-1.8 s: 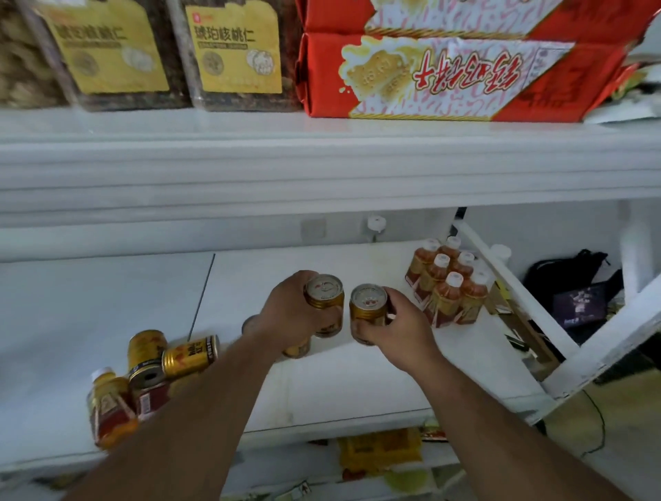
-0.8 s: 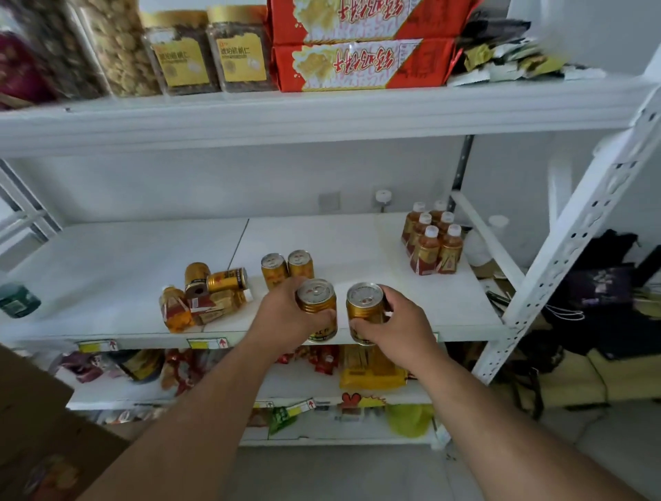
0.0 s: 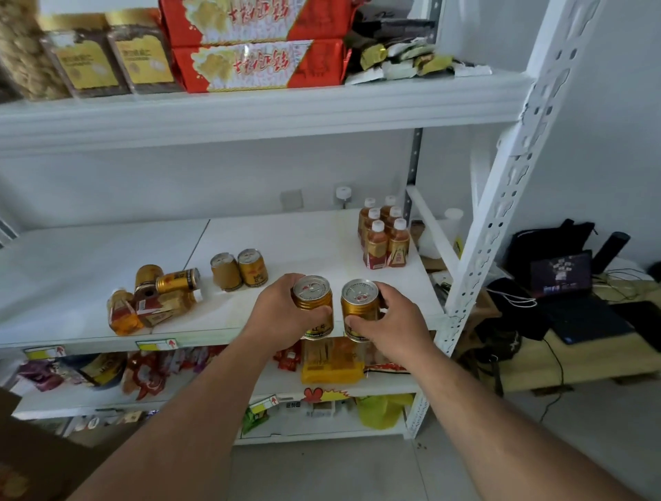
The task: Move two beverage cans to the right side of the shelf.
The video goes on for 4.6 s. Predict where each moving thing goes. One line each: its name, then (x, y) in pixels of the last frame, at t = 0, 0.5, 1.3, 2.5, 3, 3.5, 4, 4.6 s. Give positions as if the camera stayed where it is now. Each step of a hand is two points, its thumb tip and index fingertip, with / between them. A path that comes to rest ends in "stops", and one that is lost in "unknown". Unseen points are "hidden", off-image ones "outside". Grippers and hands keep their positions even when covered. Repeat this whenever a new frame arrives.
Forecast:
gold beverage can: (313, 305) (333, 278) (308, 243) (315, 236) stops
gold beverage can: (360, 309) (381, 273) (333, 231) stops
left hand: (330, 309)/(310, 280) (355, 275)/(335, 251) (314, 238)/(305, 221) (316, 233)/(313, 212) (312, 244)/(307, 231) (315, 281)/(304, 261) (297, 329)/(280, 303) (208, 375)/(197, 348)
right hand: (347, 319)/(361, 285) (370, 283)/(380, 256) (326, 243)/(331, 230) (323, 239)/(336, 235) (324, 249)/(333, 243) (320, 278)/(329, 257) (304, 314)/(314, 288) (225, 356)/(242, 335)

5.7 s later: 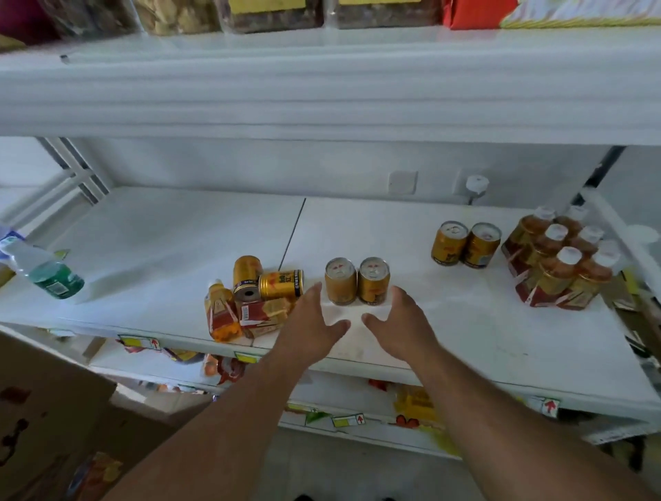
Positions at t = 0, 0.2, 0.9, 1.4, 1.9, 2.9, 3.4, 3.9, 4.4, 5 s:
gold beverage can: (341, 281) (341, 281) (343, 275) (342, 257) (355, 265) (389, 343) (409, 380) (495, 364) (512, 338) (472, 276)
gold beverage can: (373, 281) (373, 281) (373, 278) (382, 269) (397, 278) (450, 353) (479, 393) (552, 376) (557, 347) (509, 288)
left hand: (351, 319)/(320, 279) (345, 302)/(328, 272) (352, 290)/(338, 270) (349, 272)/(338, 245) (359, 282)/(354, 247) (409, 375)/(393, 323) (434, 423)/(413, 360) (536, 399)/(508, 342) (553, 368)/(525, 316) (488, 295)/(485, 266)
right hand: (361, 314)/(385, 292) (360, 303)/(378, 287) (356, 292)/(363, 281) (360, 276)/(384, 254) (377, 288)/(398, 260) (434, 377)/(460, 332) (460, 424)/(489, 375) (551, 405)/(572, 355) (560, 370)/(575, 327) (498, 299)/(514, 267)

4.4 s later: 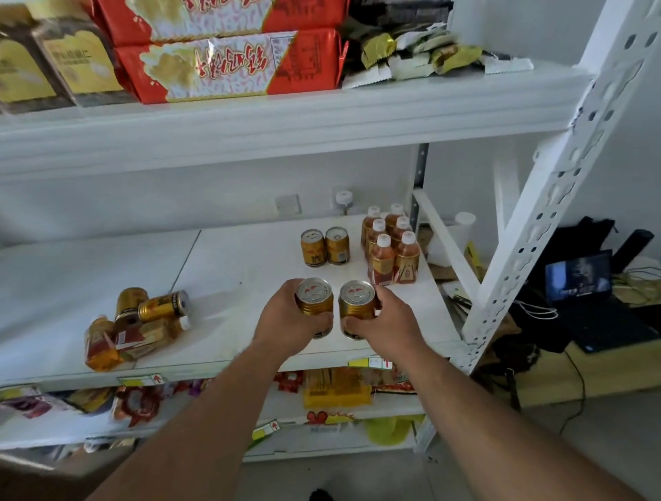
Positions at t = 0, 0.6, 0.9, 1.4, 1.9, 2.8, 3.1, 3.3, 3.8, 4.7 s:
gold beverage can: (314, 306) (303, 268) (303, 265) (311, 265) stops
gold beverage can: (356, 308) (339, 272) (334, 266) (340, 263) stops
left hand: (332, 319)/(313, 286) (310, 279)/(302, 257) (309, 273)/(305, 256) (320, 273)/(309, 252) (323, 272)/(308, 253) (305, 291)/(287, 268) (299, 319)/(277, 294) (290, 347)/(266, 319) (208, 401)/(189, 375) (113, 390)/(106, 365)
right hand: (343, 321)/(359, 289) (323, 282)/(337, 255) (323, 276)/(332, 255) (331, 272)/(338, 254) (326, 269)/(331, 253) (317, 293)/(337, 284) (313, 314)/(328, 286) (304, 336)/(318, 306) (223, 388)/(245, 354) (129, 379)/(156, 343)

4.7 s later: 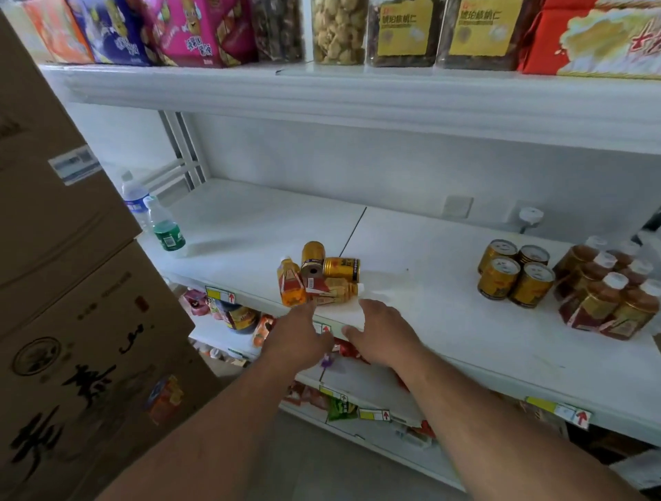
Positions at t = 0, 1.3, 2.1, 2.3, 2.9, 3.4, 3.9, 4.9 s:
gold beverage can: (312, 258) (315, 257) (322, 254) (321, 249) (330, 219) (350, 238) (373, 272) (491, 340)
gold beverage can: (341, 269) (336, 266) (347, 261) (348, 257) (361, 233) (391, 256) (423, 300) (560, 388)
left hand: (334, 331)/(321, 305) (316, 246)/(305, 247) (332, 243)/(315, 249) (330, 240)/(315, 247) (335, 214)/(330, 207) (360, 236)/(348, 219) (385, 277)/(369, 247) (515, 359)/(490, 312)
right hand: (343, 325)/(359, 301) (338, 266)/(343, 259) (339, 268)/(355, 261) (341, 262)/(355, 258) (347, 232)/(366, 225) (376, 261)/(396, 245) (403, 305)/(433, 287) (538, 391)/(577, 367)

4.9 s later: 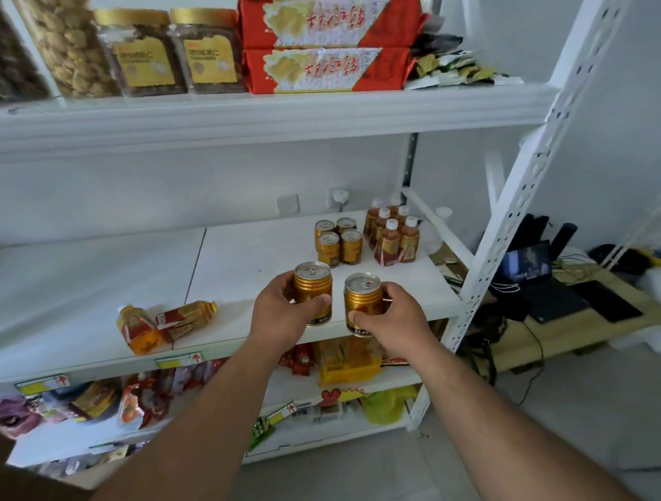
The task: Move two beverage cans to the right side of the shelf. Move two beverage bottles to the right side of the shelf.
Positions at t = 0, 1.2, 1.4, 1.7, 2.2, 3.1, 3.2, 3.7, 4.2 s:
gold beverage can: (313, 292) (333, 262) stops
gold beverage can: (364, 304) (363, 259) (360, 259) stops
left hand: (327, 297)/(305, 272) (343, 265)/(327, 248) (345, 268)/(330, 251) (345, 269)/(330, 253) (343, 270)/(329, 251) (331, 288)/(308, 271) (336, 296)/(311, 278) (314, 353)/(280, 332) (215, 422)/(186, 398)
right hand: (350, 312)/(368, 286) (354, 266)/(366, 248) (352, 267)/(363, 250) (350, 267)/(362, 251) (349, 268)/(361, 250) (350, 287)/(360, 269) (354, 292)/(362, 273) (324, 342)/(327, 317) (235, 406)/(250, 366)

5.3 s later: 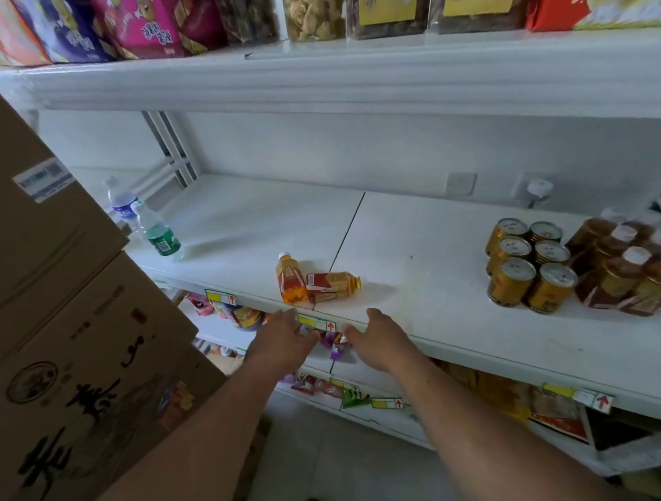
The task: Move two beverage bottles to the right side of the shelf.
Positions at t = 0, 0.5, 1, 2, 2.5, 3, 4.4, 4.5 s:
amber tea bottle with white cap: (291, 279) (291, 279) (289, 275) (296, 268) (303, 244) (319, 257) (417, 412) (449, 424)
amber tea bottle with white cap: (334, 285) (334, 285) (323, 281) (330, 264) (341, 240) (361, 246) (507, 451) (550, 464)
left hand: (320, 331)/(304, 325) (295, 280)/(282, 279) (298, 266)/(280, 285) (301, 263)/(290, 272) (305, 240)/(297, 237) (323, 258)/(312, 244) (428, 448)/(412, 405) (467, 463)/(446, 413)
right hand: (344, 321)/(368, 307) (328, 285)/(341, 300) (325, 273)/(345, 277) (322, 258)/(334, 264) (331, 238)/(345, 234) (349, 246)/(366, 238) (480, 445)/(505, 444) (520, 457)/(549, 457)

